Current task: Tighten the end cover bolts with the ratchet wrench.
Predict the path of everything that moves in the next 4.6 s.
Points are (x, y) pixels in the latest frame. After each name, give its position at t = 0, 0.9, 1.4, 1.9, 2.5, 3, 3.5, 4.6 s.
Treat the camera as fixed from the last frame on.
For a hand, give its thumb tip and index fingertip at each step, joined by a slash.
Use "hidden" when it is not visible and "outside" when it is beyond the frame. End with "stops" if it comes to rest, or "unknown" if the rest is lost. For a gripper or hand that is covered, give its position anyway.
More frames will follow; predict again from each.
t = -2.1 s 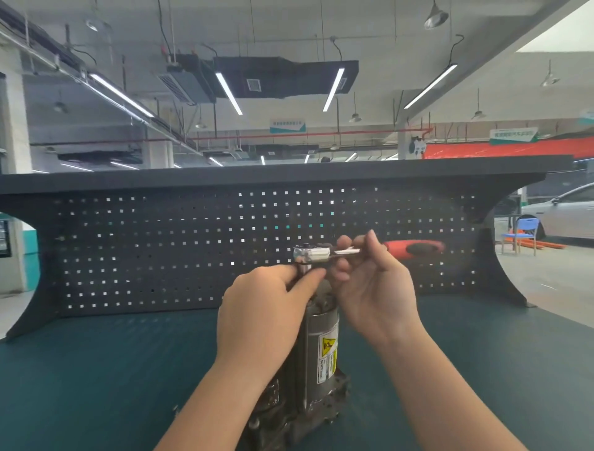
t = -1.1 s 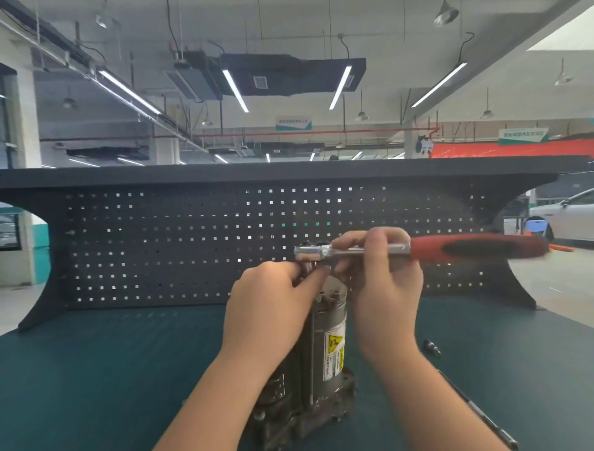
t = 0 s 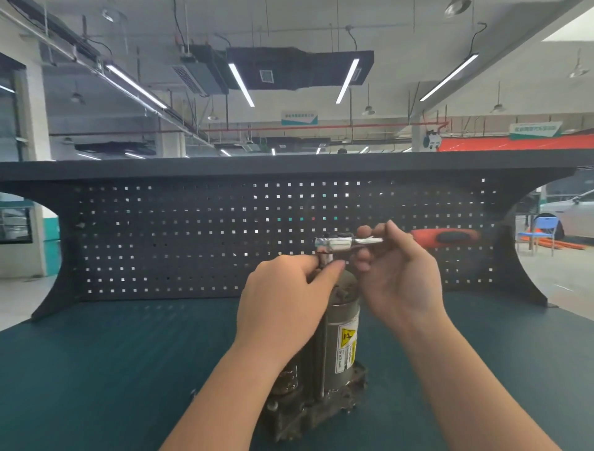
red-handled ratchet wrench: (408, 239) (397, 271) (385, 281) (414, 235) (373, 284) (416, 232) (388, 273) (419, 269)
metal compressor motor: (317, 360) (305, 363) (316, 365) (323, 359) (311, 366) (320, 363) (315, 367) (326, 356)
chrome bit socket: (325, 259) (315, 259) (316, 259) (317, 259) (317, 258) (317, 258) hidden (351, 252)
left hand: (341, 256)/(329, 287) (330, 253)/(324, 283) (334, 260)/(324, 302) (337, 258)/(328, 278) (321, 260)/(305, 300) (331, 255)/(324, 275) (320, 263)/(317, 297) (255, 239)/(296, 253)
right hand: (380, 222)/(378, 232) (350, 233)/(342, 234) (334, 240)/(317, 255) (378, 216)/(372, 225) (323, 241)/(310, 245) (374, 216)/(367, 228) (343, 236)/(330, 242) (396, 241)/(382, 235)

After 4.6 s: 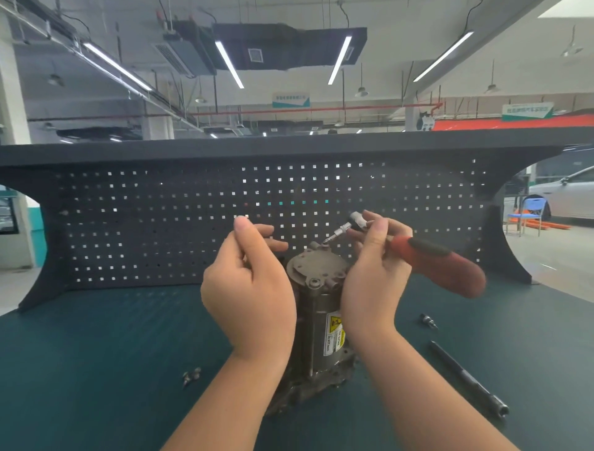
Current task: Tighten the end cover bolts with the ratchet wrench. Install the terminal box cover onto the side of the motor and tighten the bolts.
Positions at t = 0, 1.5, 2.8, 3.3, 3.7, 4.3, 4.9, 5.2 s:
red-handled ratchet wrench: (406, 247) (494, 327) (490, 322) (451, 362) (459, 378) (510, 387) stops
metal compressor motor: (311, 335) (355, 388) (312, 433) stops
black terminal box cover: hidden hidden hidden (283, 344) (331, 316) (384, 377) (386, 418) (379, 417)
chrome bit socket: (338, 232) hidden (413, 364) (387, 408) (388, 409) (413, 434) stops
left hand: (236, 220)/(280, 233) outside/(377, 373) (325, 306)/(312, 290) (281, 353)/(275, 351) (344, 333)/(346, 318) (397, 424)/(385, 353) (396, 449)/(377, 426) (371, 434)/(372, 417)
right hand: (383, 220)/(369, 215) (462, 299)/(432, 323) (473, 293)/(441, 320) (418, 369)/(419, 370) (417, 370)/(422, 388) (388, 409)/(368, 353) (394, 393)/(372, 390) (385, 396)/(369, 391)

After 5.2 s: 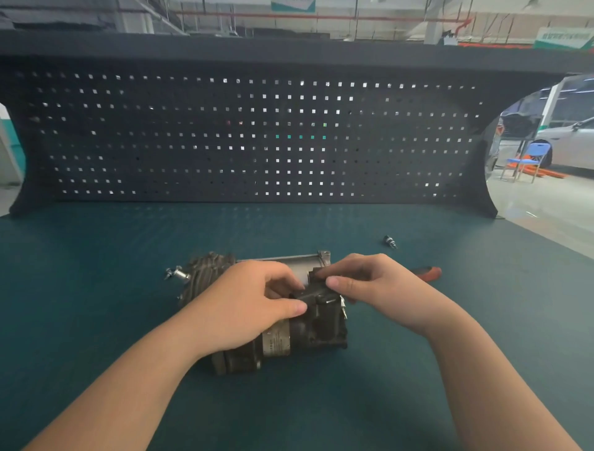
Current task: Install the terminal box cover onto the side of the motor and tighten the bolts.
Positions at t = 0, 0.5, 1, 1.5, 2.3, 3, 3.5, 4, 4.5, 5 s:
metal compressor motor: (265, 307) (265, 307) (263, 304) (262, 306) (259, 305) (260, 302) (260, 302) (260, 302) (260, 302) (277, 303)
black terminal box cover: (316, 294) (319, 259) (360, 254) (329, 284) (319, 294) (321, 297) (321, 298) (321, 299) (343, 300) (343, 300)
left hand: (306, 303)/(308, 293) (311, 272)/(308, 253) (337, 315)/(306, 262) (326, 316)/(306, 305) (323, 319)/(291, 309) (301, 282)/(289, 303) (309, 290)/(287, 313) (313, 296)/(288, 311) (138, 216)/(149, 221) (198, 253)/(220, 261)
right hand: (324, 281)/(313, 279) (328, 244)/(324, 235) (332, 255)/(320, 225) (319, 290)/(298, 272) (322, 289)/(321, 286) (327, 303)/(321, 277) (327, 295)/(309, 290) (327, 299)/(311, 290) (372, 256)/(372, 267) (345, 275)/(329, 262)

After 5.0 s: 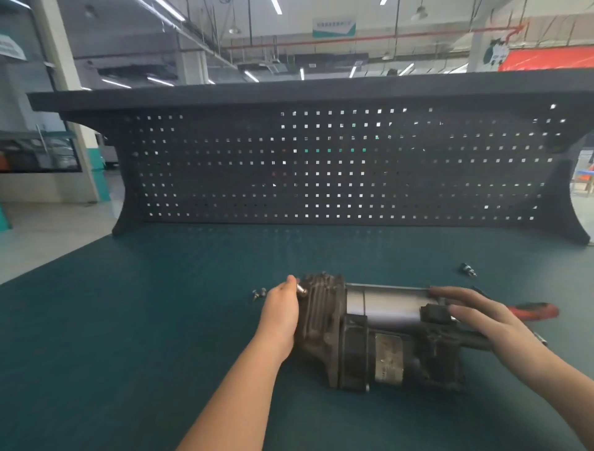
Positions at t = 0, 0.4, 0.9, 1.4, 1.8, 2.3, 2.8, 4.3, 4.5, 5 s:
red-handled ratchet wrench: (512, 313) (508, 313) (537, 303) (592, 278) (593, 281) outside outside outside outside outside
chrome bit socket: hidden hidden hidden (479, 283) (456, 283) (465, 300) (456, 308) (554, 195) (567, 229) (557, 244)
left hand: (292, 279)/(308, 287) (278, 313)/(270, 310) (339, 276)/(354, 267) (424, 324)/(434, 325) (431, 323)/(442, 316) (424, 335)/(439, 313) (426, 332)/(433, 318) (510, 208)/(539, 221) (532, 229)/(532, 249) (536, 249)/(537, 258)
right hand: (445, 309)/(426, 295) (480, 312)/(494, 336) (489, 297)/(485, 306) (515, 256)/(510, 264) (494, 235)/(475, 254) (490, 245)/(530, 282) (483, 262)/(514, 292) (571, 188)/(526, 234) (566, 223)/(549, 250) (566, 243)/(562, 261)

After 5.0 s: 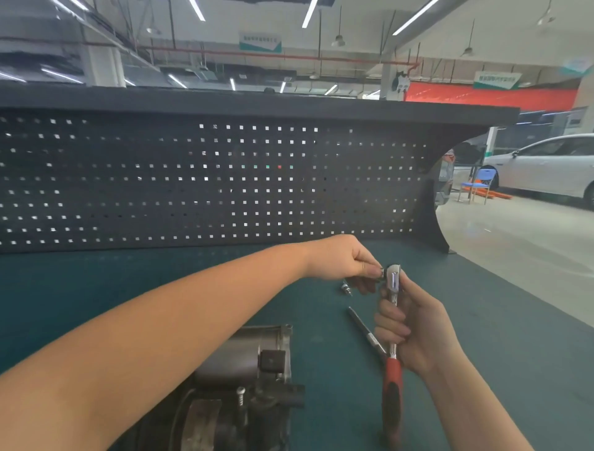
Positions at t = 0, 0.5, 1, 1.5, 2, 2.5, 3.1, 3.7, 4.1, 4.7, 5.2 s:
red-handled ratchet wrench: (393, 357) (378, 349) (371, 352) (368, 352) (340, 386) (353, 405) (376, 388) (335, 301) (343, 343) (262, 423) (290, 417)
chrome bit socket: (379, 273) (340, 313) (335, 315) (335, 315) hidden hidden hidden hidden hidden hidden hidden
chrome bit socket: (346, 289) (346, 289) (346, 289) (368, 262) (327, 281) (324, 297) (225, 336) (198, 383) (189, 401) (164, 429) outside
left hand: (375, 274)/(379, 282) (339, 318)/(336, 311) (333, 282)/(359, 275) (372, 269)/(370, 270) (326, 277)/(325, 269) (320, 284)/(315, 285) (274, 309)/(290, 317) (254, 345)/(260, 332) (247, 352)/(260, 338) (246, 347)/(253, 403) (244, 346)/(265, 373)
right hand: (391, 270)/(385, 290) (391, 288)/(380, 297) (386, 293)/(375, 304) (385, 283)/(376, 299) (358, 268)/(338, 303) (345, 275)/(334, 314) (335, 298)/(280, 283) (290, 286)/(288, 306) (286, 306)/(291, 344) (212, 354)/(249, 392) (237, 337)/(279, 381)

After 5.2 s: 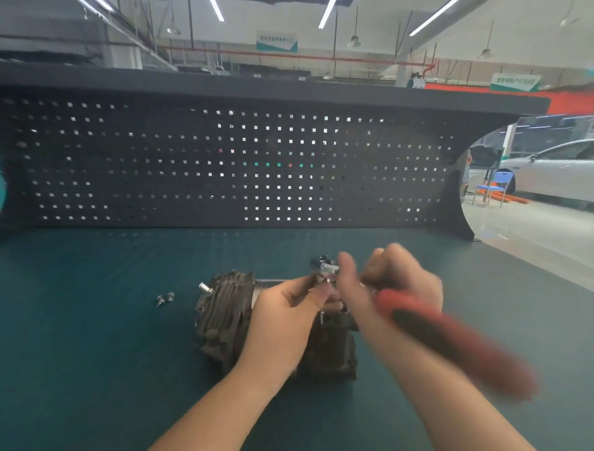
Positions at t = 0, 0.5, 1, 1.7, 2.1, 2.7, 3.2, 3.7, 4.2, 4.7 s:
red-handled ratchet wrench: (390, 305) (413, 267) (410, 261) (414, 262) (411, 302) (361, 323) (409, 273) (399, 254) (358, 275) (402, 253)
chrome bit socket: (325, 284) (317, 280) (319, 283) (320, 279) (319, 286) (322, 282) (323, 280) (321, 264) stops
left hand: (333, 270)/(351, 292) (327, 282)/(341, 281) (331, 285)/(344, 284) (328, 280)/(343, 282) (334, 286)/(347, 284) (320, 294)/(336, 328) (334, 285)/(346, 284) (338, 266)/(339, 262) (327, 261)/(331, 268) (331, 263)/(337, 266)
right hand: (343, 249)/(376, 283) (378, 234)/(396, 270) (382, 230)/(394, 262) (381, 234)/(372, 255) (364, 269)/(362, 278) (315, 279)/(333, 292) (382, 256)/(381, 271) (379, 246)/(379, 258) (327, 248)/(334, 268) (379, 232)/(373, 248)

